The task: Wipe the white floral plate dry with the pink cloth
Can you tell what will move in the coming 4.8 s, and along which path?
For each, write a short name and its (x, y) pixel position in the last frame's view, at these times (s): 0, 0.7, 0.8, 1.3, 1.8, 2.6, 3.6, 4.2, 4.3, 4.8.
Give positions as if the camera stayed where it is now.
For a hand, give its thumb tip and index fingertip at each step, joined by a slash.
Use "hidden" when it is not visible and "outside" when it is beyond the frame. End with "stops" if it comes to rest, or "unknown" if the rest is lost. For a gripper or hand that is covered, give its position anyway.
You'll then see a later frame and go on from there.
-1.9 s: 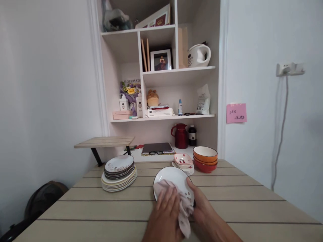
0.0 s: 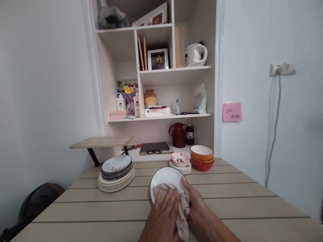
white floral plate: (170, 191) (174, 188) (174, 187) (169, 191) (174, 187) (175, 185) (175, 186) (163, 200) (161, 205) (169, 193)
pink cloth: (176, 207) (167, 201) (174, 203) (162, 200) (165, 198) (165, 193) (168, 188) (171, 200) (166, 196) (175, 199)
left hand: (174, 227)/(180, 199) (171, 217)/(170, 189) (172, 221)/(176, 194) (163, 216)/(162, 184) (165, 219)/(163, 185) (155, 212)/(164, 184) (158, 216)/(170, 191) (173, 210)/(179, 199) (168, 204)/(174, 192) (173, 212)/(176, 202)
right hand: (177, 179)/(168, 185) (182, 175)/(174, 178) (181, 176)/(173, 179) (178, 177)/(169, 181) (183, 175)/(175, 177) (185, 176)/(176, 178) (184, 175)/(175, 178) (173, 181)/(164, 186) (171, 182)/(162, 186) (178, 177)/(167, 185)

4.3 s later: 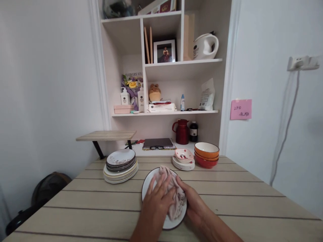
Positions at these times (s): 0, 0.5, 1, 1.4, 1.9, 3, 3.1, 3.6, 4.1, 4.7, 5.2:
white floral plate: (164, 198) (172, 187) (172, 187) (161, 199) (169, 185) (161, 204) (161, 205) (175, 186) (163, 201) (162, 193) (173, 186)
pink cloth: (170, 190) (178, 194) (166, 191) (170, 190) (179, 194) (154, 184) (158, 184) (159, 183) (165, 185) (172, 193) (173, 198)
left hand: (171, 198)/(177, 187) (176, 205)/(179, 196) (163, 197)/(165, 192) (165, 195)/(170, 184) (172, 205)/(173, 194) (156, 190)/(158, 181) (160, 193)/(163, 182) (161, 194)/(166, 191) (165, 195)/(169, 184) (174, 203)/(179, 193) (170, 203)/(171, 196)
right hand: (175, 177)/(165, 181) (181, 173)/(170, 180) (183, 172)/(170, 176) (172, 178)/(164, 182) (180, 173)/(168, 179) (170, 182)/(160, 187) (171, 182)/(161, 187) (184, 171)/(172, 174) (172, 178)/(164, 184) (175, 176)/(164, 184) (182, 173)/(171, 178)

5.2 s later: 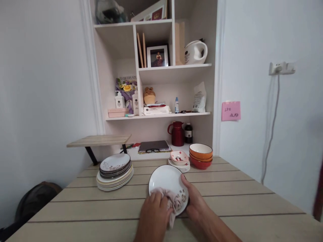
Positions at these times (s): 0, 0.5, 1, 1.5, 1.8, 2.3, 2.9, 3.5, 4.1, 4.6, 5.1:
white floral plate: (169, 190) (161, 200) (158, 205) (169, 190) (161, 200) (167, 191) (163, 196) (163, 198) (163, 196) stops
pink cloth: (168, 202) (152, 191) (164, 193) (168, 196) (165, 193) (161, 189) (161, 189) (155, 190) (164, 188) (154, 195) (165, 201)
left hand: (165, 208)/(167, 200) (151, 194)/(151, 189) (162, 201)/(165, 185) (162, 206)/(166, 192) (162, 202)/(167, 185) (143, 182)/(135, 174) (154, 207)/(155, 188) (154, 209)/(154, 186) (154, 196)/(153, 184) (151, 189)/(155, 185) (150, 190)/(154, 185)
right hand: (178, 176)/(166, 181) (171, 180)/(160, 185) (168, 182)/(156, 188) (178, 175)/(166, 180) (170, 180)/(159, 185) (176, 176)/(163, 180) (173, 177)/(172, 174) (161, 205)/(152, 193) (175, 199)/(165, 186) (162, 206)/(151, 195) (173, 205)/(164, 196)

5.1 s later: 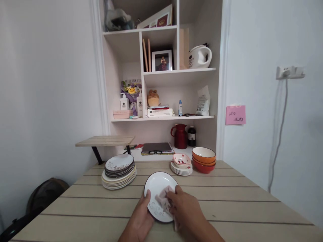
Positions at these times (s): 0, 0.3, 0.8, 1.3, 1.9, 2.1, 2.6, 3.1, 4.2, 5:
white floral plate: (163, 197) (167, 200) stops
pink cloth: (168, 202) (158, 201) (161, 210) (165, 197) (163, 191) (162, 191) (163, 205) (165, 188) (165, 210) (175, 213)
left hand: (153, 190)/(157, 186) (155, 191)/(159, 189) (155, 191)/(160, 190) (157, 192)/(161, 188) (156, 192)/(159, 186) (155, 192)/(159, 186) (155, 190)/(161, 187) (154, 191)/(159, 186) (151, 188)/(164, 189) (153, 190)/(160, 186)
right hand: (175, 207)/(166, 198) (163, 202)/(153, 192) (168, 214)/(156, 201) (170, 197)/(159, 188) (165, 189)/(157, 185) (166, 196)/(157, 184) (175, 221)/(163, 203) (167, 193)/(163, 182) (168, 221)/(164, 206) (179, 214)/(171, 203)

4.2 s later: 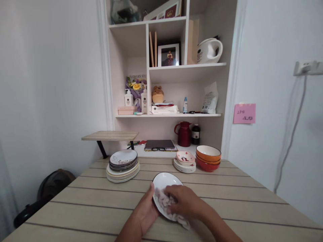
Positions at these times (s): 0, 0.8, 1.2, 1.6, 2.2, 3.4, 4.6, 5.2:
pink cloth: (168, 205) (178, 208) (165, 191) (180, 198) (172, 184) (162, 198) (166, 185) (163, 204)
right hand: (171, 215)/(167, 201) (182, 209)/(174, 199) (167, 191)/(162, 182) (182, 201)/(177, 198) (173, 186)/(170, 182) (164, 204)/(159, 198) (167, 186)/(163, 182) (165, 207)/(159, 203)

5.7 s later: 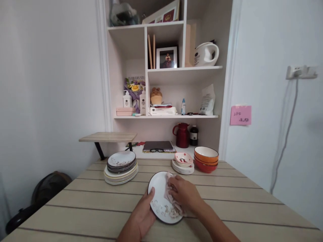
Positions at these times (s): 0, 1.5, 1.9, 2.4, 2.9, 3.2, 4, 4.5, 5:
pink cloth: (173, 194) (159, 209) (168, 189) (164, 215) (173, 191) (177, 219) (178, 206) (164, 195) (163, 196)
right hand: (174, 193)/(170, 189) (159, 209)/(154, 204) (167, 187)/(164, 184) (163, 216)/(158, 210) (172, 187)/(170, 185) (176, 223)/(170, 216) (177, 201)/(174, 197) (163, 189)/(161, 185) (162, 191)/(156, 186)

